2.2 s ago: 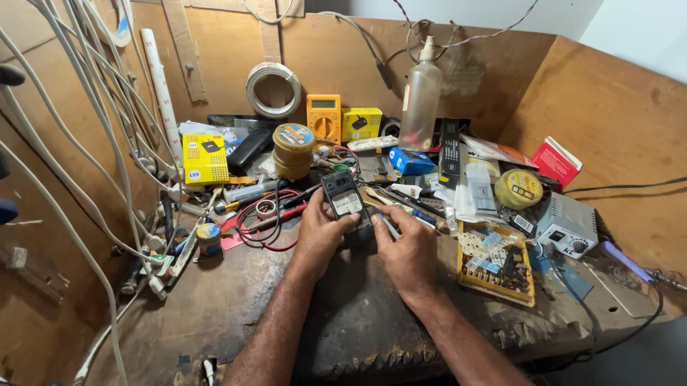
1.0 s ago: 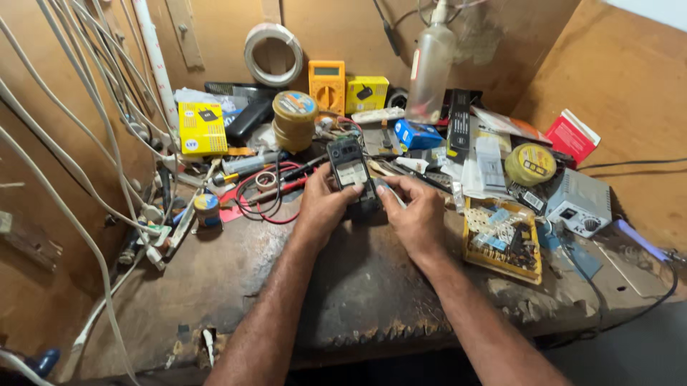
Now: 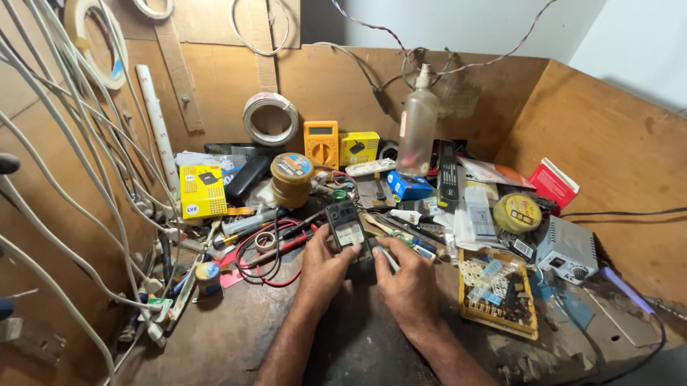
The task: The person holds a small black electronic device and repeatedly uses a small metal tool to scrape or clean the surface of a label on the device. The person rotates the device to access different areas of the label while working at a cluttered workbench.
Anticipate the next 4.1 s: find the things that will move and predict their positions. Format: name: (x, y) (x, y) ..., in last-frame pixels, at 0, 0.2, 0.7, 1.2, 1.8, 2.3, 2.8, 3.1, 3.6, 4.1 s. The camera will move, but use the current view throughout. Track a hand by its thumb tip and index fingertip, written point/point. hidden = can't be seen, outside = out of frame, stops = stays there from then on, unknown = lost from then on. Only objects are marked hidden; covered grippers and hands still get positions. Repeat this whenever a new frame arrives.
small thin metal tool: (389, 257) (390, 252) (392, 261) (390, 253) (391, 262) (386, 260) (389, 250) (394, 253) (378, 247) (387, 246)

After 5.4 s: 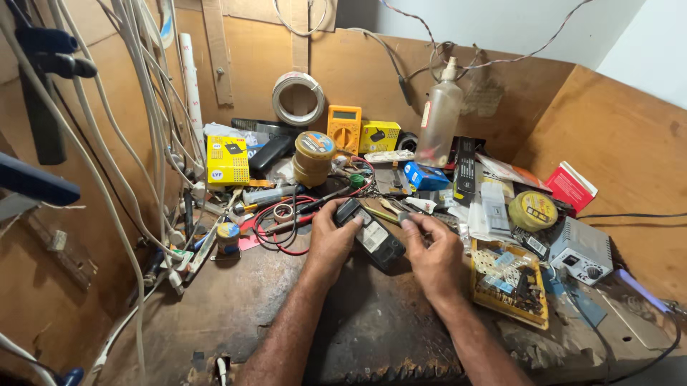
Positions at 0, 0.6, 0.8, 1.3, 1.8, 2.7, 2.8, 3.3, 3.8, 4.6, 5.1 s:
small thin metal tool: (391, 219) (382, 216) (376, 214) (378, 215) (375, 213) (371, 206) (366, 205) (369, 206) (367, 206) (384, 208) (385, 220)
right hand: (406, 225)/(409, 219) (388, 226)/(387, 213) (386, 230)/(385, 216) (385, 222)/(386, 213) (382, 223)/(384, 213) (371, 213)/(371, 202) (373, 211)/(374, 201) (372, 213)/(376, 203) (373, 217)/(371, 205) (369, 203)/(371, 196) (369, 204)/(368, 205)

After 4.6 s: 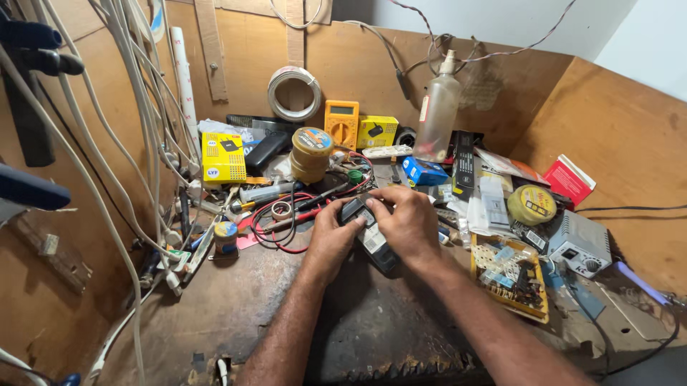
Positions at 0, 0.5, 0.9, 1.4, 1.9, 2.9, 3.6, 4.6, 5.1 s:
small thin metal tool: (384, 204) (385, 216) (378, 212) (383, 213) (380, 212) (373, 209) (380, 216) (390, 209) (370, 203)
right hand: (369, 199)/(372, 191) (369, 199)/(368, 201) (383, 212)/(383, 206) (393, 221)/(395, 212) (388, 222)/(389, 211) (384, 224)/(385, 214) (388, 220)/(388, 221) (379, 208)/(382, 199) (375, 213)/(377, 204)

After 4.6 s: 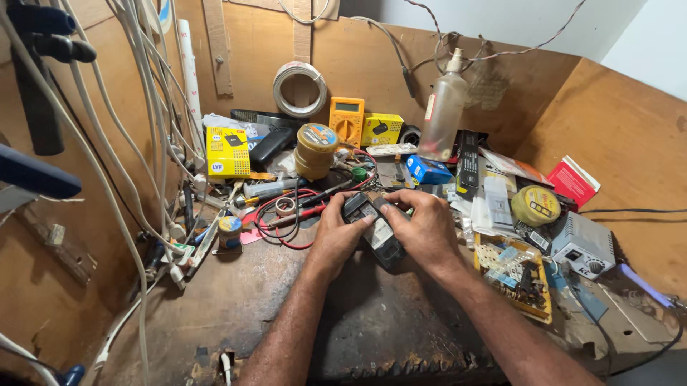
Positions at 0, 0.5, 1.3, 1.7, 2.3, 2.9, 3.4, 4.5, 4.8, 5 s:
small thin metal tool: (395, 207) (375, 201) (400, 220) (373, 203) (390, 210) (401, 221) (385, 210) (385, 212) (380, 208) (375, 205)
right hand: (384, 206)/(387, 197) (380, 211)/(382, 202) (382, 208)/(382, 206) (377, 210)/(379, 203) (384, 211)/(385, 207) (386, 209)/(389, 212) (394, 217)/(395, 208) (388, 214)/(389, 217) (387, 215)/(390, 211) (386, 223)/(387, 219)

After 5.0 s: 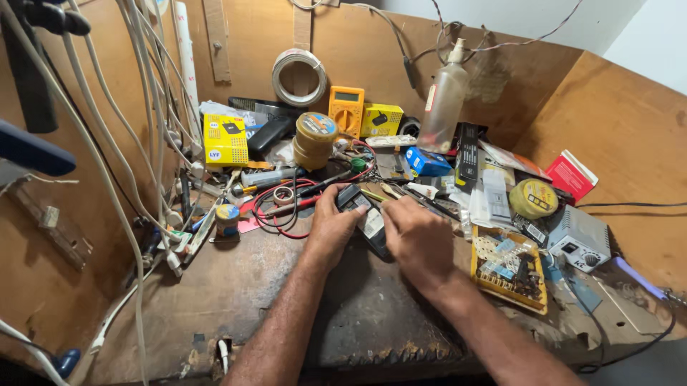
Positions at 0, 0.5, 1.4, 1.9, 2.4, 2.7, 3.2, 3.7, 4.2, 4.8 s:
small thin metal tool: (374, 196) (377, 199) (372, 194) (387, 193) (380, 198) (390, 195) (385, 194) (376, 189) (379, 196) (384, 206)
right hand: (384, 214)/(386, 210) (382, 203)/(384, 204) (378, 191)/(381, 187) (372, 188)/(377, 183) (387, 206)/(390, 200) (377, 192)/(380, 185) (373, 191)/(377, 186) (371, 187)/(375, 187) (372, 191)/(375, 188) (375, 191)/(378, 195)

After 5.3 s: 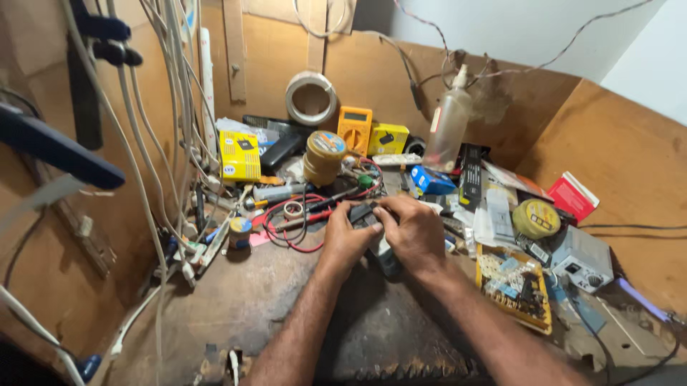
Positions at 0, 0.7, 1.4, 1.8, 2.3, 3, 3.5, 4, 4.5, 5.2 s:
small black phone with white label: (377, 239) (379, 242) (380, 242) (369, 226) (365, 223) (377, 229) (372, 241) stops
small thin metal tool: (386, 210) (394, 213) (387, 214) (397, 232) (397, 238) (413, 216) (415, 214) (414, 213) (396, 212) (411, 212)
left hand: (380, 225)/(367, 208) (383, 229)/(372, 209) (382, 231)/(366, 210) (371, 214)/(362, 209) (372, 220)/(369, 206) (389, 231)/(385, 205) (387, 231)/(392, 208) (388, 231)/(393, 208) (385, 230)/(389, 213) (383, 229)/(389, 208)
right hand: (379, 210)/(381, 204) (381, 211)/(387, 209) (395, 204)/(398, 206) (392, 234)/(394, 249) (381, 235)/(385, 245) (398, 216)/(398, 220) (405, 217)/(405, 206) (402, 214)/(402, 202) (398, 217)/(396, 204) (398, 213)/(396, 201)

